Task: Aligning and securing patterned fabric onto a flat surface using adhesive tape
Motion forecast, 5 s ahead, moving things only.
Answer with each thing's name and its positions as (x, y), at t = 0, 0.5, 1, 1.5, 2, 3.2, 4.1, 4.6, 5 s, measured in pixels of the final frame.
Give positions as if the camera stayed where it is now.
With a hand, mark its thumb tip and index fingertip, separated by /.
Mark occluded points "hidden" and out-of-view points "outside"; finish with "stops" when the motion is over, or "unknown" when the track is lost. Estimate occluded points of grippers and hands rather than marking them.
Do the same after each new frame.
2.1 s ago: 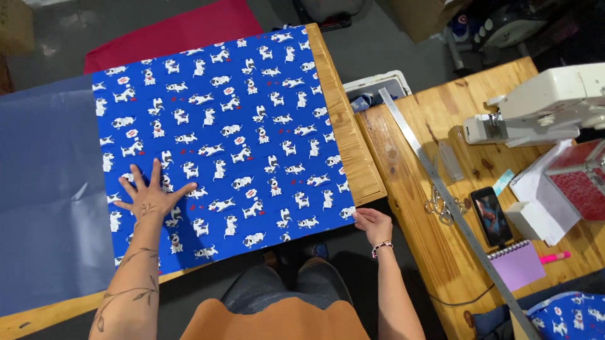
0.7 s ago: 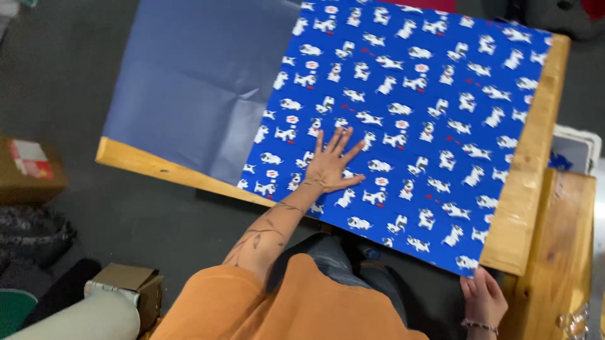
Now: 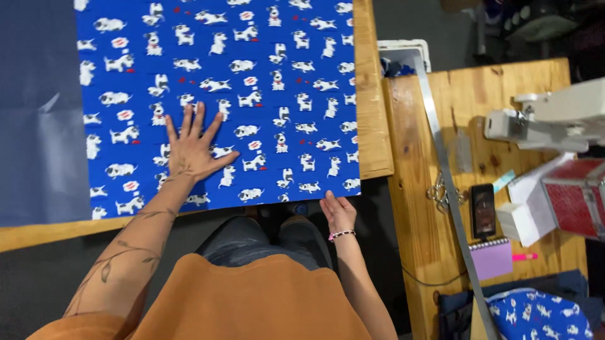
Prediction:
blue dog-print fabric: (222, 94) (222, 78) (224, 89) (221, 74) (223, 65) (227, 76) stops
clear plastic pin container: (464, 156) (464, 156) (464, 156) (464, 156) (464, 156) (281, 128) (224, 138) (226, 139) (236, 139)
clear plastic lid with hang tab: (462, 142) (462, 142) (462, 142) (462, 142) (462, 142) (277, 121) (228, 96) (286, 109) (286, 109)
left hand: (237, 155)/(223, 114) (238, 156)/(224, 114) (238, 156)/(225, 113) (240, 155)/(226, 112) (240, 154)/(228, 110) (237, 147)/(223, 110) (226, 145)/(219, 129) (231, 146)/(221, 132) (226, 147)/(216, 134)
right hand: (327, 192)/(332, 195) (325, 194)/(329, 197) (325, 194)/(328, 198) (324, 191)/(328, 192) (387, 191)/(393, 195) (274, 126)/(283, 115) (224, 104)/(229, 88) (224, 135)/(224, 126) (262, 139)/(257, 130)

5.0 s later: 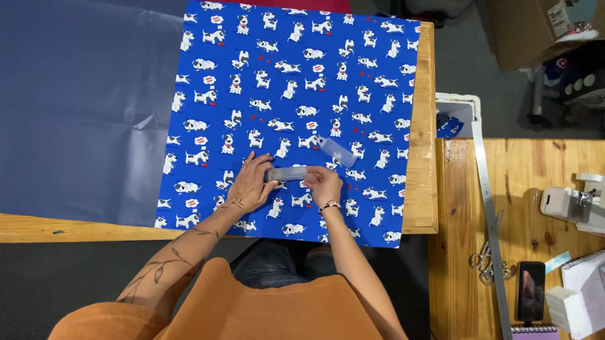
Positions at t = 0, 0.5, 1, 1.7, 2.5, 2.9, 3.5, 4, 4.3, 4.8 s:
blue dog-print fabric: (291, 120) (291, 120) (291, 120) (291, 120) (291, 120) (291, 120) (269, 131) (260, 132) (263, 128) (268, 129)
navy lining sheet: (83, 111) (83, 111) (83, 111) (83, 111) (83, 111) (83, 111) (83, 111) (83, 111) (83, 111) (46, 134)
clear plastic pin container: (286, 174) (284, 173) (282, 169) (272, 179) stops
left hand: (278, 181)/(271, 167) (275, 177)/(272, 164) (278, 176)/(273, 161) (279, 183)/(268, 171) (282, 196)/(265, 166) (196, 202)/(188, 178) (177, 217)/(171, 203) (173, 220)/(167, 205) (173, 225)/(158, 220) (156, 212)/(155, 220)
right hand: (310, 177)/(306, 168) (305, 174)/(306, 167) (300, 165)/(297, 160) (322, 173)/(323, 168) (340, 181)/(340, 177) (339, 177)/(341, 173) (159, 195)/(151, 196) (159, 198)/(156, 195) (161, 196)/(160, 194) (163, 196)/(161, 195)

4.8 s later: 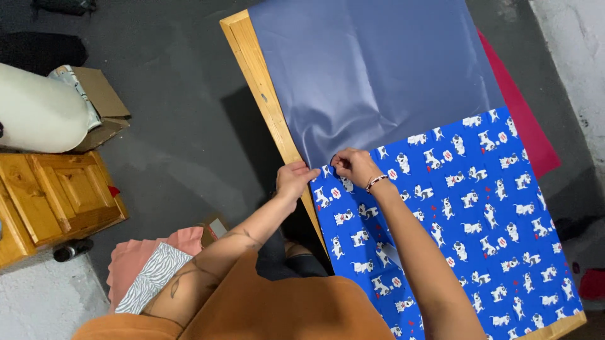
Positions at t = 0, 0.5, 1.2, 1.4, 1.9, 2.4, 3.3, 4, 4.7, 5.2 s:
blue dog-print fabric: (449, 241) (452, 237) (453, 235) (451, 236) (466, 229) (472, 251) (459, 255) (461, 269) (468, 247) (467, 249)
navy lining sheet: (369, 71) (367, 74) (367, 75) (364, 75) (365, 85) (371, 67) (371, 67) (373, 66) (389, 50) (393, 48)
left hand: (321, 171)/(305, 164) (324, 171)/(317, 170) (314, 171)/(310, 165) (312, 171)/(308, 164) (312, 174)/(300, 168) (337, 206)/(336, 191) (340, 216)/(364, 195) (295, 95)/(280, 107) (283, 104)/(272, 101) (278, 109)/(264, 105)
right hand: (336, 168)/(335, 166) (335, 166)/(334, 165) (331, 166)/(333, 164) (328, 169)/(338, 156) (326, 170)/(335, 161) (333, 149)/(335, 149) outside outside outside outside

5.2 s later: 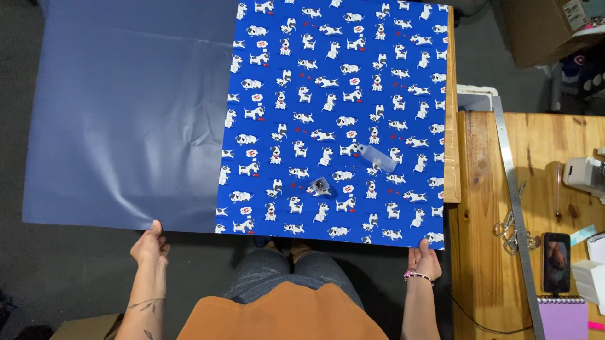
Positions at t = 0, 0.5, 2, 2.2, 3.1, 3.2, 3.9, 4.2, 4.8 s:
blue dog-print fabric: (336, 118) (334, 112) (331, 103) (332, 104) (335, 103) (330, 100) (337, 98) (333, 97) (331, 91)
navy lining sheet: (130, 115) (128, 110) (147, 134) (147, 134) (129, 127) (121, 124) (140, 86) stops
left hand: (160, 222)/(154, 230) (159, 221)/(157, 231) (162, 221)/(164, 229) (165, 222)/(163, 229) (216, 208)/(209, 207) (215, 206)/(209, 204) (247, 155)/(252, 139) (263, 125)/(265, 103) (264, 93)/(266, 67)
right hand: (423, 239)/(428, 248) (416, 232)/(420, 240) (251, 200)/(241, 180) (254, 200)/(245, 179) (259, 191)/(244, 179) (258, 188)/(242, 178) (259, 188)/(244, 178) (261, 189)/(245, 178) (252, 147)/(253, 123)

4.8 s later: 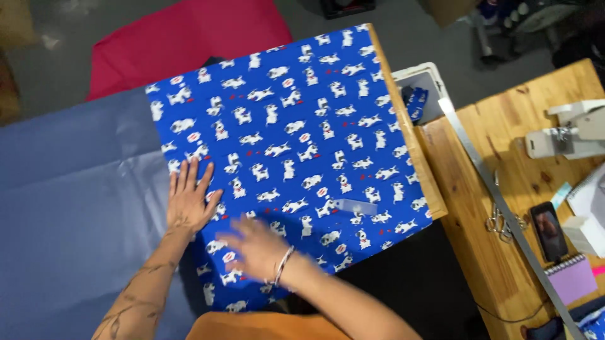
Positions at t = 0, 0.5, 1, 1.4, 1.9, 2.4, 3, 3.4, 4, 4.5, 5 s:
blue dog-print fabric: (288, 162) (288, 162) (288, 162) (288, 162) (288, 162) (288, 162) (283, 173) (284, 177) (287, 179) (286, 170) (288, 168)
navy lining sheet: (80, 222) (80, 222) (80, 222) (80, 222) (80, 222) (80, 222) (66, 237) (54, 235) (53, 227) (56, 221) (54, 219)
left hand: (220, 192)/(212, 165) (222, 192)/(213, 165) (224, 192)/(211, 163) (224, 192)/(212, 164) (225, 195)/(211, 167) (222, 194)/(206, 168) (214, 194)/(198, 168) (211, 194)/(194, 169) (215, 195)/(196, 168) (217, 318)/(235, 300) (198, 212)/(197, 183)
right hand: (230, 267)/(221, 237) (330, 131)/(341, 108) (350, 122)/(361, 102) (381, 221)/(381, 216) (361, 231)/(366, 225) (293, 270)/(277, 266) (208, 330)/(211, 331) (216, 326)/(218, 326) (229, 320)/(228, 330) (242, 314)/(243, 313) (239, 315)/(240, 313)

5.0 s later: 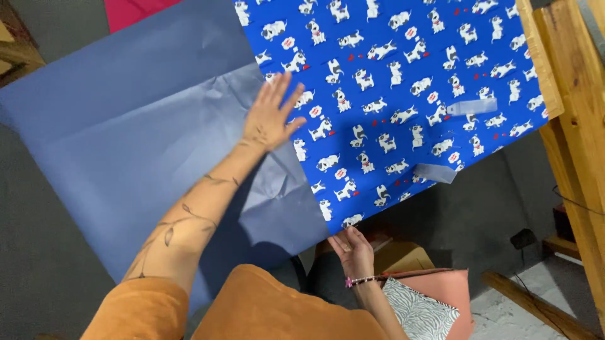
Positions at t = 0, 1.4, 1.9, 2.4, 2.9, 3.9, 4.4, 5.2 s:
blue dog-print fabric: (392, 71) (393, 67) (393, 69) (395, 71) (395, 71) (400, 73) (403, 65) (412, 56)
left hand: (310, 123)/(308, 89) (300, 118)/(295, 97) (302, 142)/(300, 130) (306, 156)/(305, 152) (300, 160)/(304, 155) (309, 178)/(302, 162) (319, 157)/(308, 151) (383, 120)/(386, 87)
right hand: (350, 228)/(347, 228) (309, 160)/(313, 158) (313, 176)/(314, 176) (314, 175)/(315, 175) (310, 170)/(312, 171) (311, 179)/(323, 179) (464, 150)/(479, 138) (492, 51)/(493, 47)

